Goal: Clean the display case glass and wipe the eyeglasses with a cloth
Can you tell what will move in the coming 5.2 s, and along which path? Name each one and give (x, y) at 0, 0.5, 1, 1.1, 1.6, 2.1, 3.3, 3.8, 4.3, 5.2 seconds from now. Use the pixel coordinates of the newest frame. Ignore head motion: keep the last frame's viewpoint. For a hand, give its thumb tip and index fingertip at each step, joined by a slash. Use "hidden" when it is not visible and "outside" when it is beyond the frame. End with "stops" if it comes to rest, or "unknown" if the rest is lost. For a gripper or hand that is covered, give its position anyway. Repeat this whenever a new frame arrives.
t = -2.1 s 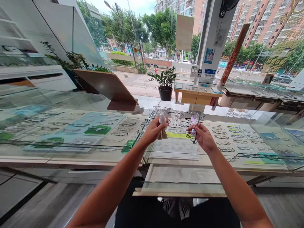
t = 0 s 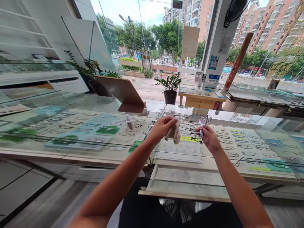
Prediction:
dark-rimmed eyeglasses: (202, 129) (208, 109) (207, 97) (207, 97) (210, 99) (210, 96) (209, 102) (206, 105) (206, 105) (215, 100)
beige cleaning cloth: (174, 131) (190, 120) (196, 117) (194, 117) (197, 123) (200, 116) (194, 124) (193, 128) (193, 127) (200, 121)
left hand: (179, 118)/(176, 122) (194, 105)/(190, 110) (200, 98)/(195, 101) (200, 101)/(195, 101) (205, 112)/(200, 114) (208, 113)/(203, 109) (209, 119)/(204, 116) (203, 118)/(197, 116) (204, 121)/(198, 114) (213, 119)/(209, 117)
right hand: (203, 128)/(202, 129) (209, 106)/(207, 110) (209, 93)/(207, 97) (207, 94)/(205, 99) (208, 98)/(207, 102) (210, 96)/(207, 99) (210, 102)/(207, 106) (209, 105)/(204, 108) (208, 106)/(203, 108) (215, 101)/(211, 105)

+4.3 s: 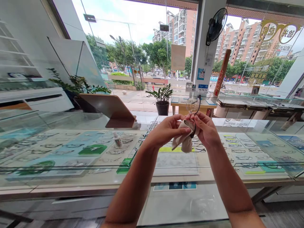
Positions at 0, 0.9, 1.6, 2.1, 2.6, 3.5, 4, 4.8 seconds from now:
dark-rimmed eyeglasses: (194, 115) (201, 110) (201, 110) (197, 111) stops
beige cleaning cloth: (184, 137) (190, 131) (191, 130) (187, 131) (186, 129) (188, 124) (190, 128) (189, 127)
left hand: (193, 131)/(188, 124) (201, 128)/(198, 126) (196, 118)/(197, 120) (192, 114)/(193, 122) (197, 124)/(194, 122) (198, 118)/(193, 118) (195, 116)/(192, 124) (198, 121)/(195, 119)
right hand: (195, 116)/(191, 117) (201, 111)/(199, 114) (200, 113)/(198, 115) (195, 114)/(194, 116) (195, 113)/(194, 116) (194, 111)/(193, 115) (197, 112)/(197, 116) (195, 112)/(195, 117)

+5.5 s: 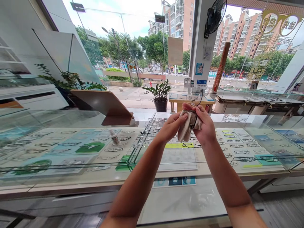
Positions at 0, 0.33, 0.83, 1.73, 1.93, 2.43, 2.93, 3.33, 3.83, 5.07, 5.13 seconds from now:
dark-rimmed eyeglasses: (195, 108) (191, 112) (186, 117) (186, 117) (184, 118) (180, 120) (181, 119) (185, 119) (180, 120) stops
beige cleaning cloth: (187, 125) (177, 117) (177, 119) (178, 118) (177, 117) (175, 120) (176, 118) (176, 120) (174, 120) (172, 119) (171, 120)
left hand: (190, 114)/(189, 119) (173, 101)/(175, 108) (177, 108)/(179, 112) (180, 111)/(181, 112) (184, 113)/(181, 109) (177, 103)/(175, 112) (183, 111)/(178, 111) (179, 109)/(178, 112) (176, 103)/(174, 113) (166, 102)/(172, 98) (167, 103)/(173, 98)
right hand: (196, 106)/(195, 111) (190, 112)/(192, 114) (182, 118)/(184, 118) (184, 118)/(185, 117) (182, 119)/(182, 117) (176, 122)/(176, 120) (179, 121)/(178, 120) (183, 120)/(183, 121) (177, 122)/(176, 122) (181, 120)/(180, 124) (179, 121)/(178, 124)

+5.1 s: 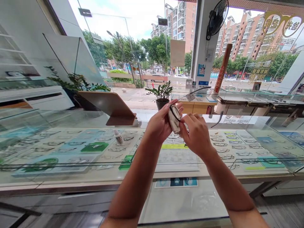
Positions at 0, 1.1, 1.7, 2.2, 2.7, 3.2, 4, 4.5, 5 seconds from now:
dark-rimmed eyeglasses: (183, 120) (196, 127) (186, 111) (190, 108) (190, 105) (189, 101) (188, 96) stops
beige cleaning cloth: (174, 120) (171, 118) (155, 112) (156, 112) (156, 111) (158, 104) (161, 96) stops
left hand: (170, 104)/(176, 99) (192, 134)/(189, 110) (182, 116)/(166, 100) (182, 114)/(167, 100) (181, 110)/(167, 99) (181, 106)/(169, 94) (180, 105)/(170, 92) (183, 106)/(172, 94) (182, 104)/(170, 92)
right hand: (181, 122)/(180, 125) (197, 124)/(199, 130) (195, 121)/(202, 104) (200, 115)/(209, 103) (199, 113)/(209, 101) (197, 107)/(206, 96) (196, 107)/(205, 94) (201, 103)/(206, 91) (200, 102)/(205, 93)

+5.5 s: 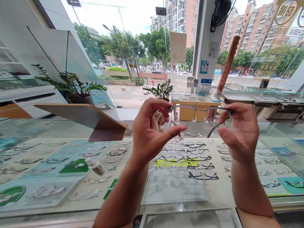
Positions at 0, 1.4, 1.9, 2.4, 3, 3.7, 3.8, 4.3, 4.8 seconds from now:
dark-rimmed eyeglasses: (200, 115) (195, 107) (192, 107) (193, 107) (195, 106) (191, 106) stops
beige cleaning cloth: (157, 121) (155, 118) (153, 118) (151, 116) (155, 114) (155, 117) (155, 117) (156, 116) (154, 115)
left hand: (188, 129)/(172, 109) (186, 120)/(170, 102) (185, 119)/(169, 100) (182, 117)/(168, 99) (180, 116)/(168, 99) (185, 118)/(168, 102) (187, 119)/(169, 102) (185, 117)/(168, 100) (183, 116)/(169, 100)
right hand: (217, 127)/(224, 110) (212, 115)/(219, 100) (208, 114)/(212, 100) (209, 115)/(219, 100) (208, 116)/(221, 99) (207, 114)/(213, 101) (207, 114)/(212, 101) (206, 114)/(209, 102) (207, 114)/(214, 101)

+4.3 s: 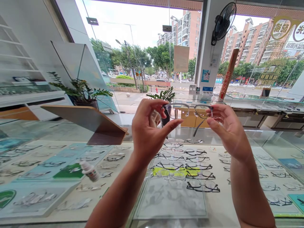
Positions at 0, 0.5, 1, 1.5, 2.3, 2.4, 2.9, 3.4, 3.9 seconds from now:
dark-rimmed eyeglasses: (189, 111) (191, 110) (194, 109) (191, 109) (193, 106) (194, 106) (189, 107) (186, 106) (187, 109)
beige cleaning cloth: (155, 119) (153, 117) (156, 115) (154, 117) (161, 116) (162, 115) (163, 117) (154, 119) (155, 120)
left hand: (184, 121)/(168, 104) (182, 120)/(169, 104) (181, 117)/(170, 101) (182, 117)/(169, 102) (180, 112)/(171, 99) (181, 112)/(173, 99) (182, 113)/(168, 95) (180, 114)/(158, 96) (180, 116)/(157, 98)
right hand: (206, 118)/(209, 107) (207, 119)/(214, 106) (206, 119)/(218, 105) (205, 117)/(211, 104) (204, 117)/(214, 102) (205, 117)/(215, 102) (198, 121)/(206, 103) (209, 112)/(206, 102) (215, 108)/(209, 106)

